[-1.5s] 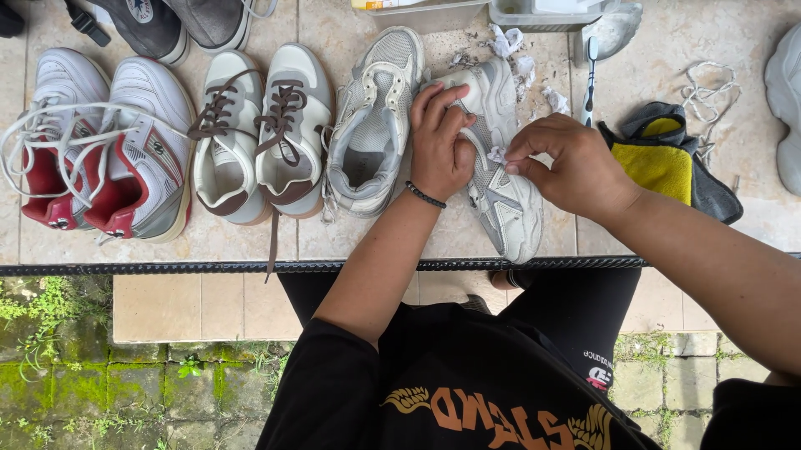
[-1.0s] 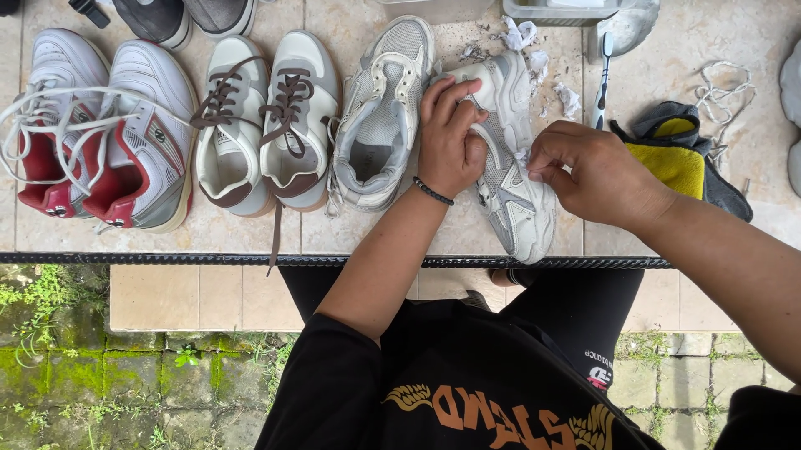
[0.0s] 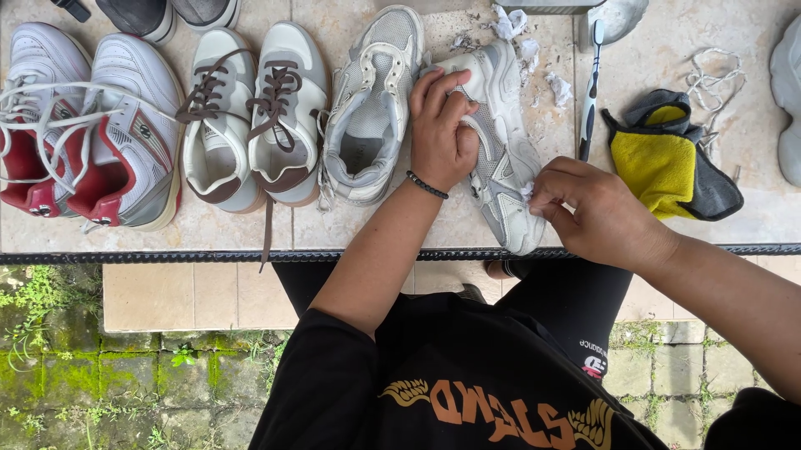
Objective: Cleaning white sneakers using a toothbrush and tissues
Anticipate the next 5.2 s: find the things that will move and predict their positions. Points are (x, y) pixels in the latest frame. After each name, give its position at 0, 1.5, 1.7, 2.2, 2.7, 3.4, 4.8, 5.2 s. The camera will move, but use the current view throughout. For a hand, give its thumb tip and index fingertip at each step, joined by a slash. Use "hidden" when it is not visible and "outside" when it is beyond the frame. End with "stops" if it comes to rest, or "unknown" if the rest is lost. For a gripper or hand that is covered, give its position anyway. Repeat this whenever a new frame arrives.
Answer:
small crumpled white tissue: (528, 195) (539, 164) (527, 160) (539, 206) (537, 236) (542, 199) (530, 94) (539, 88)
right hand: (536, 203)/(538, 211) (540, 178)/(548, 183) (534, 173)/(535, 181) (546, 219)/(551, 229) (549, 249)/(548, 258) (542, 220)/(547, 218) (545, 90)/(536, 85) (555, 95)/(547, 78)

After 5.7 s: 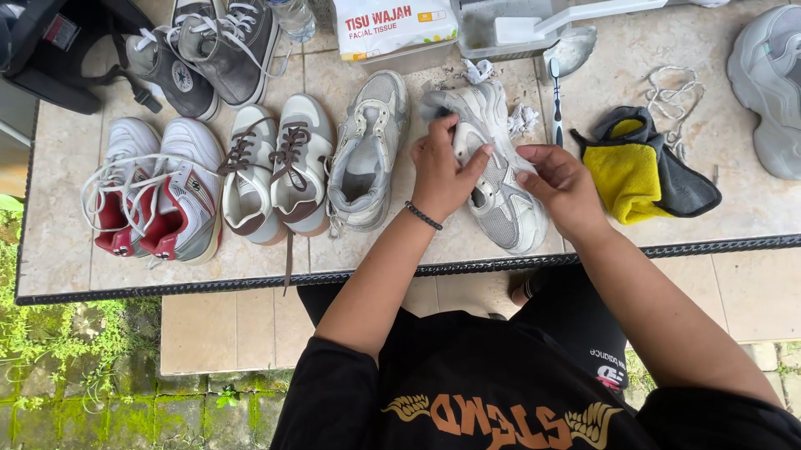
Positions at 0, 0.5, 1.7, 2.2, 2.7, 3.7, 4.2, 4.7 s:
white and grey laceless sneaker: (493, 166) (471, 182) (468, 174) (466, 171) (471, 162) (474, 160) (478, 163) (479, 165)
blue and white toothbrush: (557, 105) (557, 105) (557, 105) (556, 117) (572, 90) (515, 73) (568, 218) (539, 238)
left hand: (489, 151)/(458, 122) (486, 156)/(481, 131) (466, 159)/(474, 146) (484, 168)/(470, 155) (488, 152)/(487, 142) (450, 184)/(489, 153) (477, 191)/(487, 156) (510, 178)/(488, 159)
right hand: (515, 178)/(519, 152) (494, 192)/(500, 160) (524, 192)/(523, 188) (556, 149)/(561, 135) (570, 125)/(578, 106) (529, 86)/(516, 73) (584, 232)/(576, 221) (549, 244)/(551, 239)

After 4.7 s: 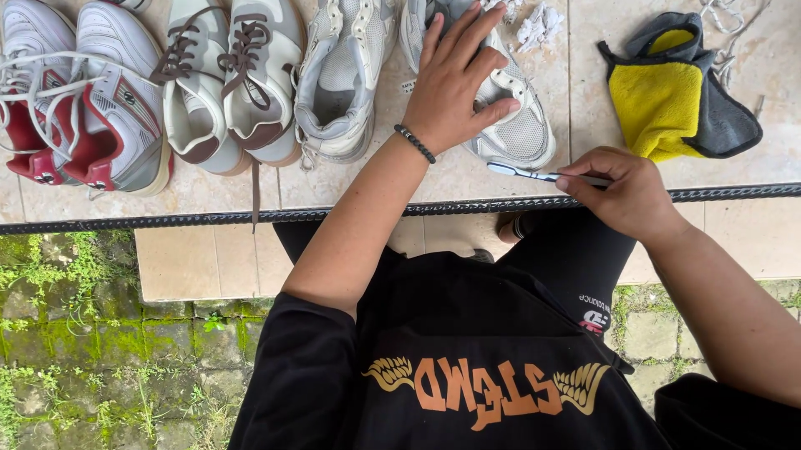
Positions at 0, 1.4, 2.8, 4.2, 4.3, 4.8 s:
blue and white toothbrush: (551, 176) (559, 162) (582, 164) (586, 153) stops
left hand: (525, 101)/(500, 74) (495, 93)/(501, 68) (491, 93)/(500, 69) (482, 93)/(502, 69) stops
right hand: (559, 183)/(562, 177) (569, 165)/(574, 169) (600, 166)/(604, 169) (605, 156)/(609, 160) (605, 158)/(610, 163) (603, 162)/(603, 165)

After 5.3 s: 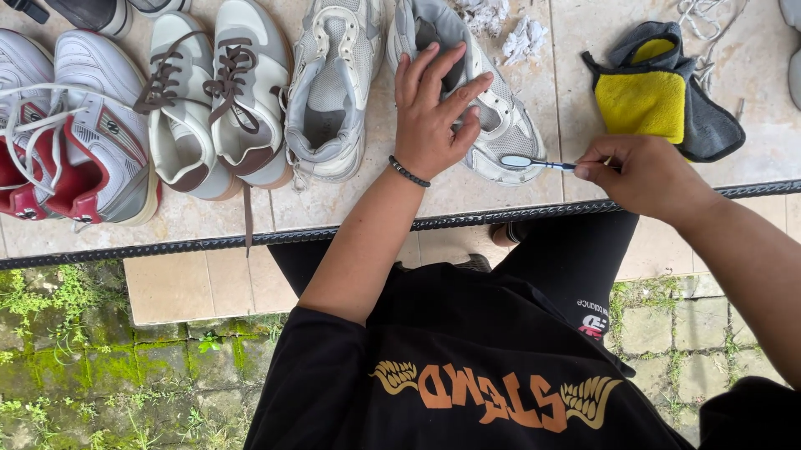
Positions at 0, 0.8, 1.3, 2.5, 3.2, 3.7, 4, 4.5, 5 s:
blue and white toothbrush: (563, 165) (586, 161) (579, 154) (564, 186) (548, 145) (552, 161) (560, 166) (546, 148) (541, 151)
left hand: (472, 104)/(491, 79) (468, 106)/(490, 80) (463, 113)/(489, 79) (466, 115)/(497, 97) (465, 116)/(483, 104) stops
right hand: (581, 171)/(581, 174) (606, 165)/(607, 168) (599, 160)/(600, 162) (571, 204)/(565, 177) (552, 160)/(545, 137) (561, 179)/(549, 155) (569, 183)/(557, 158) (560, 167)/(550, 143) (555, 170)/(548, 146)

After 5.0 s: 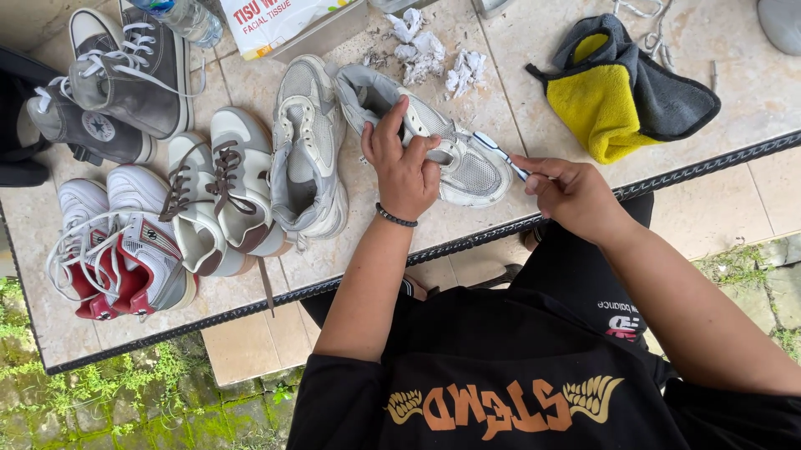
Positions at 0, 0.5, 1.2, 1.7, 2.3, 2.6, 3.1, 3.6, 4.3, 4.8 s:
blue and white toothbrush: (516, 167) (515, 168) (535, 190) (533, 189) (541, 201) (508, 169) (552, 212) (533, 223) (539, 219) (508, 99)
left hand: (425, 150)/(436, 145) (424, 151)/(435, 145) (426, 159)/(437, 150) (427, 159)/(438, 149) (425, 153)/(436, 147) (423, 155)/(437, 144) (432, 165)/(429, 158) (438, 157)/(427, 163) (441, 163)/(430, 157) (441, 163)/(436, 150)
right hand: (534, 183)/(521, 162) (534, 182)/(522, 160) (550, 205)/(536, 183) (548, 205)/(532, 181) (560, 214)/(545, 194) (526, 183)/(512, 162) (564, 229)/(555, 197) (544, 243)/(538, 213) (549, 231)/(541, 203) (517, 126)/(509, 90)

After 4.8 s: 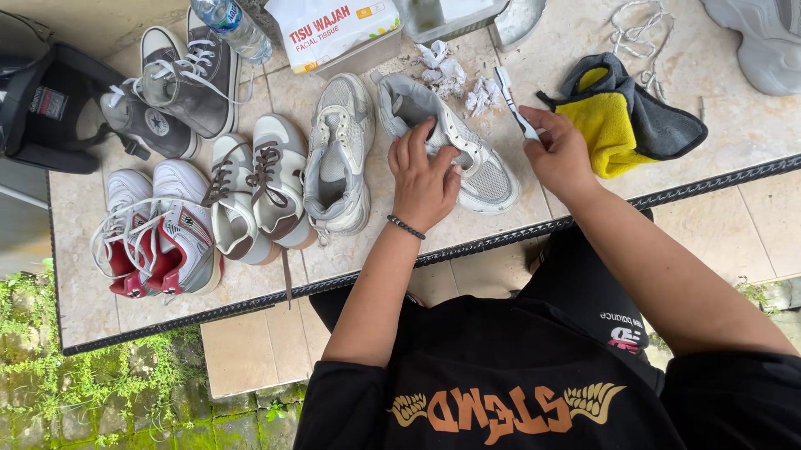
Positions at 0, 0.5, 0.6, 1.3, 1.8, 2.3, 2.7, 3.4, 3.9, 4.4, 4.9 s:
blue and white toothbrush: (519, 116) (505, 82) stops
yellow and grey microfiber cloth: (623, 117) (623, 117) (623, 117) (590, 118) (573, 135) (574, 142) (572, 144) (553, 151) (550, 151) (559, 149) (561, 150)
left hand: (457, 169)/(454, 157) (455, 175)/(455, 166) (457, 175)/(456, 166) (474, 176)/(466, 176) (486, 161)/(467, 165) (483, 158)/(469, 163) (470, 155)/(467, 162) (436, 146)/(438, 147) (433, 150)/(433, 134) (485, 219)/(485, 192) (499, 215)/(491, 191)
right hand: (527, 142)/(521, 110) (552, 79)/(550, 56) (623, 69)/(629, 45) (586, 131)/(608, 128) (505, 176)/(495, 164) (509, 194)/(497, 178) (497, 203)/(484, 193) (481, 220)/(475, 201) (478, 196)/(489, 198) (482, 199)/(496, 162) (500, 188)/(513, 164)

